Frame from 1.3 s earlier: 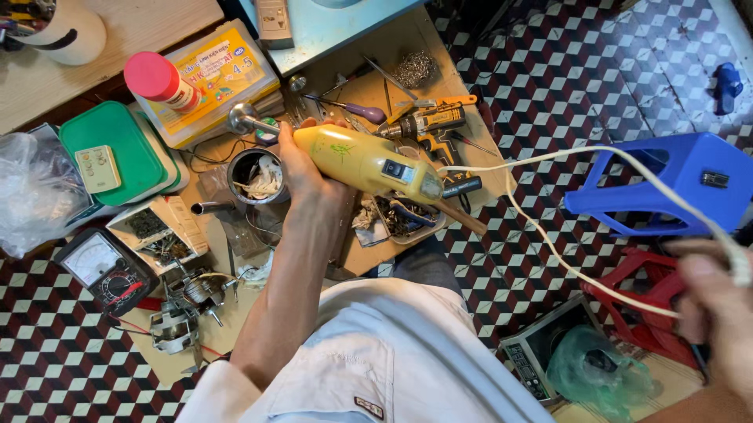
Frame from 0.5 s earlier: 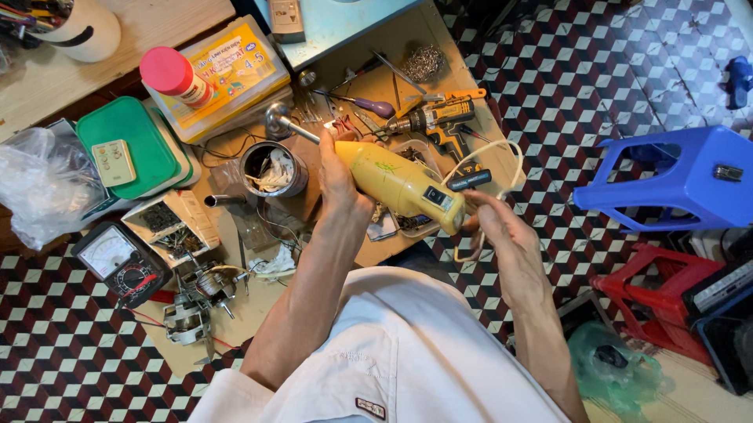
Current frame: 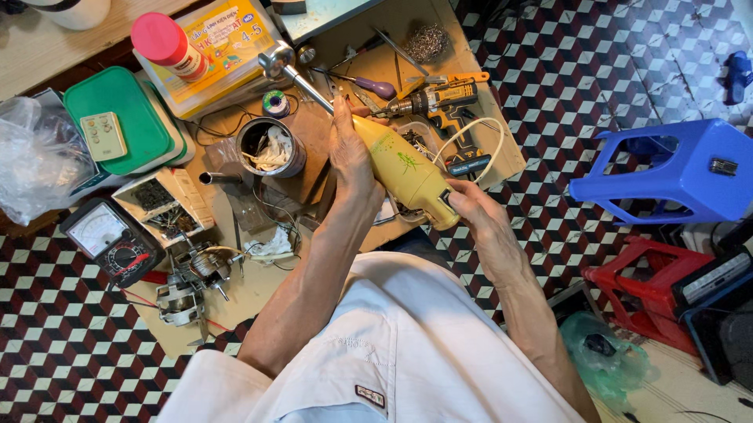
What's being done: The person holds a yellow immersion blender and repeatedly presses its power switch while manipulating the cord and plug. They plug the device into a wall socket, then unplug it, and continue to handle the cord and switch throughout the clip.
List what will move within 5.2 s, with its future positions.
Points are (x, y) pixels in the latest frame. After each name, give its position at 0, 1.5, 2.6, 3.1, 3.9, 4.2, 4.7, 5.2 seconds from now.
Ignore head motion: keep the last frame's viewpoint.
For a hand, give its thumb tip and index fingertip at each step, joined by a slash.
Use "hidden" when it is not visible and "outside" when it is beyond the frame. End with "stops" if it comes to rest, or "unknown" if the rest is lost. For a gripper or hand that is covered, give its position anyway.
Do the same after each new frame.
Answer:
yellow immersion blender: (388, 157) (386, 161) (412, 180) (525, 162) (555, 108) (566, 87) (655, 42) (579, 55)
white power cord with plug: (497, 132) (497, 132) (516, 148) (552, 155) (520, 191) (590, 100) outside outside
left hand: (336, 100)/(366, 111) (338, 98)/(369, 109) (427, 119)/(427, 118) (579, 84)/(583, 78) unknown
right hand: (455, 197)/(441, 185) (445, 210)/(437, 188) (530, 195)/(529, 179) (572, 171)/(577, 153) (663, 243)/(656, 234) (715, 88)/(707, 77) outside outside

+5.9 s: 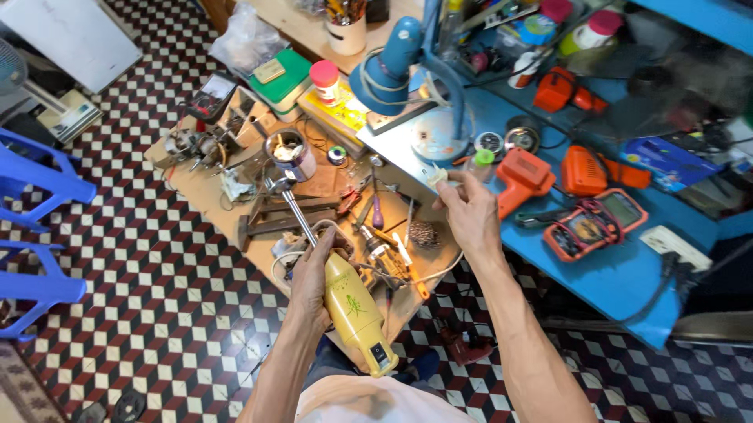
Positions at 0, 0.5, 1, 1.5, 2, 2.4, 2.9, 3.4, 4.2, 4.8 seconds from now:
yellow immersion blender: (345, 294) (221, 194) (262, 162) (287, 144) (286, 122) (289, 116) (295, 109) stops
white power cord with plug: (449, 267) (392, 172) (348, 139) (360, 162) (380, 179) (379, 186) (382, 193) (386, 190) (382, 174) (414, 167)
left hand: (329, 231)/(338, 240) (212, 134)/(228, 154) (280, 122)/(289, 126) (308, 98)/(312, 115) (311, 83)/(318, 104) (315, 76)/(322, 96) (318, 68)/(327, 87) (314, 68)/(323, 85) (316, 64)/(322, 82) (311, 60)/(321, 82)
right hand: (440, 185)/(440, 181) (374, 141)/(370, 134) (335, 135)/(341, 128) (377, 99)/(391, 98) (421, 101)/(424, 97) (431, 111)/(433, 99) (427, 118)/(431, 103) (421, 113)/(434, 106) (415, 99)/(420, 99) (315, 113)/(325, 125)

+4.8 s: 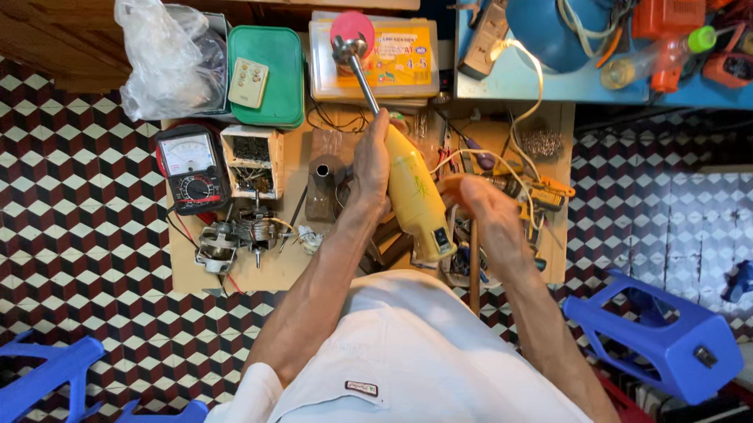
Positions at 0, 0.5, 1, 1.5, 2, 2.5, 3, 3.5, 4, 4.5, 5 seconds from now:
yellow immersion blender: (407, 174) (417, 193) (422, 202) (425, 202) (448, 185) (448, 218) (466, 255) (486, 289) (467, 271) (459, 254) (475, 262)
left hand: (380, 111)/(400, 124) (383, 126)/(400, 134) (385, 124)/(403, 137) (392, 126)/(409, 140) (414, 117)/(432, 133) (429, 137)/(442, 154) (445, 187)/(454, 194) (486, 264)/(486, 266) (445, 213)/(458, 219) (426, 189)/(446, 196) (442, 193)/(464, 204)
right hand: (478, 180)/(463, 174) (468, 250)/(438, 216) (464, 261)/(447, 220) (468, 262)/(453, 222) (487, 240)/(471, 204) (514, 255)/(498, 216) (511, 307)/(491, 279) (516, 311)/(498, 300) (517, 308)/(491, 291) (507, 314)/(495, 281) (517, 308)/(508, 285)

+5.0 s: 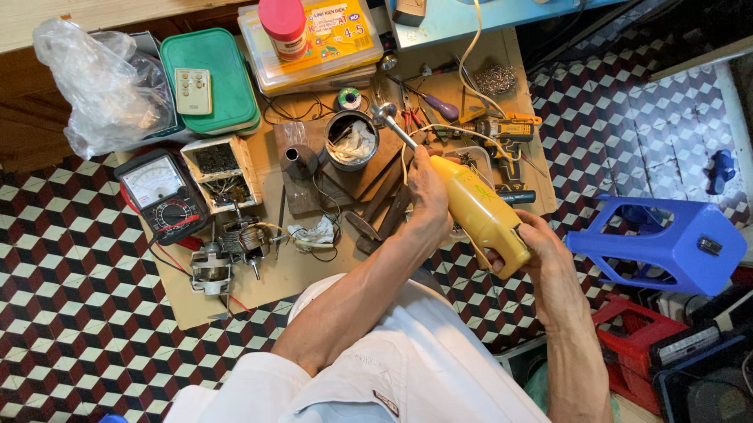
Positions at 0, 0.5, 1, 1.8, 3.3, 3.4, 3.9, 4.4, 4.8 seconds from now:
yellow immersion blender: (471, 203) (489, 211) (482, 204) (474, 205) (542, 228) (542, 230) (537, 230) (533, 232) (526, 232)
left hand: (417, 148)/(442, 153) (436, 151)/(458, 158) (434, 151)/(454, 156) (426, 150)/(448, 155) (512, 197)/(519, 197) (513, 198)/(520, 198) (515, 203)/(522, 201) (521, 203)/(524, 197) (524, 204)/(526, 202)
right hand: (527, 227)/(511, 214) (540, 234)/(521, 221) (540, 231)/(512, 220) (532, 233)/(504, 218) (615, 231)/(576, 236) (614, 231)/(572, 236) (602, 232)/(559, 228) (581, 232)/(540, 224) (561, 231)/(527, 224)

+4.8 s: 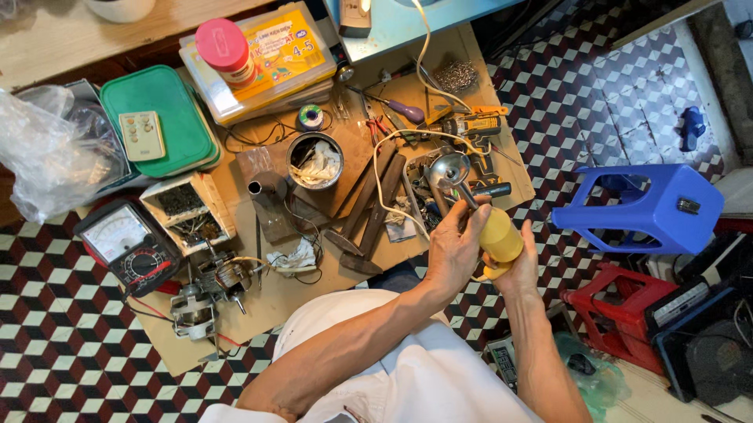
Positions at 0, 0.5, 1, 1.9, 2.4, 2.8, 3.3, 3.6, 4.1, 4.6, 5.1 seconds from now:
yellow immersion blender: (494, 230) (475, 228) (474, 223) (455, 206) (450, 216) (453, 218) (451, 218) (451, 219) (448, 217) (482, 203) (515, 190)
left hand: (484, 208)/(488, 203) (470, 207)/(472, 202) (442, 196)/(453, 197) (412, 156)/(436, 158) (411, 165)/(436, 167) (415, 169)/(437, 171) (411, 169)/(435, 170) (409, 171)/(433, 172) (408, 171)/(431, 174) (434, 171)/(451, 174) (472, 154)/(484, 151)
right hand: (530, 222)/(497, 219) (508, 219)/(476, 222) (544, 222)/(519, 233) (523, 236)/(505, 230) (498, 245)/(498, 238) (494, 246)/(497, 240) (508, 250)/(494, 244) (501, 253)/(494, 244) (493, 256)/(489, 239) (570, 198)/(547, 208) (601, 185)/(567, 195)

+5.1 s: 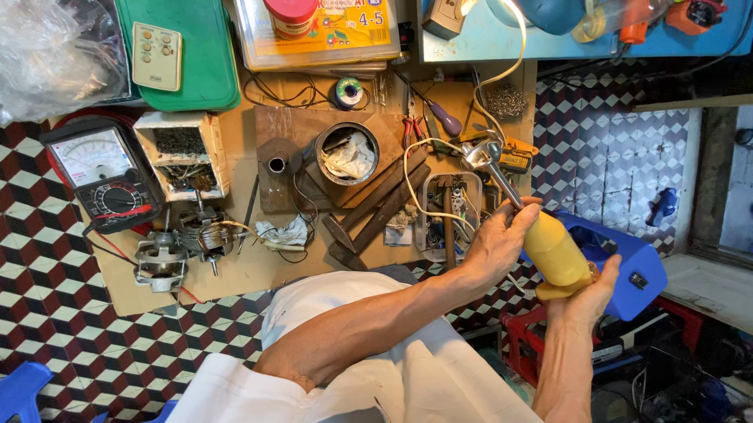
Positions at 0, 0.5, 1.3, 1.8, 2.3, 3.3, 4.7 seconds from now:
yellow immersion blender: (547, 243) (547, 245) (537, 245) (526, 237) (508, 227) (498, 220) (467, 220)
left hand: (534, 208)/(539, 202) (542, 217)/(546, 211) (532, 214)/(534, 210) (517, 204)/(518, 200) (497, 191)/(499, 189) (484, 183)/(483, 185) (438, 152)/(461, 159)
right hand: (622, 262)/(584, 257) (609, 258)/(561, 238) (594, 255)/(552, 243) (580, 246)/(541, 235) (562, 231)/(524, 224) (551, 223)/(519, 218) (518, 271)/(497, 245)

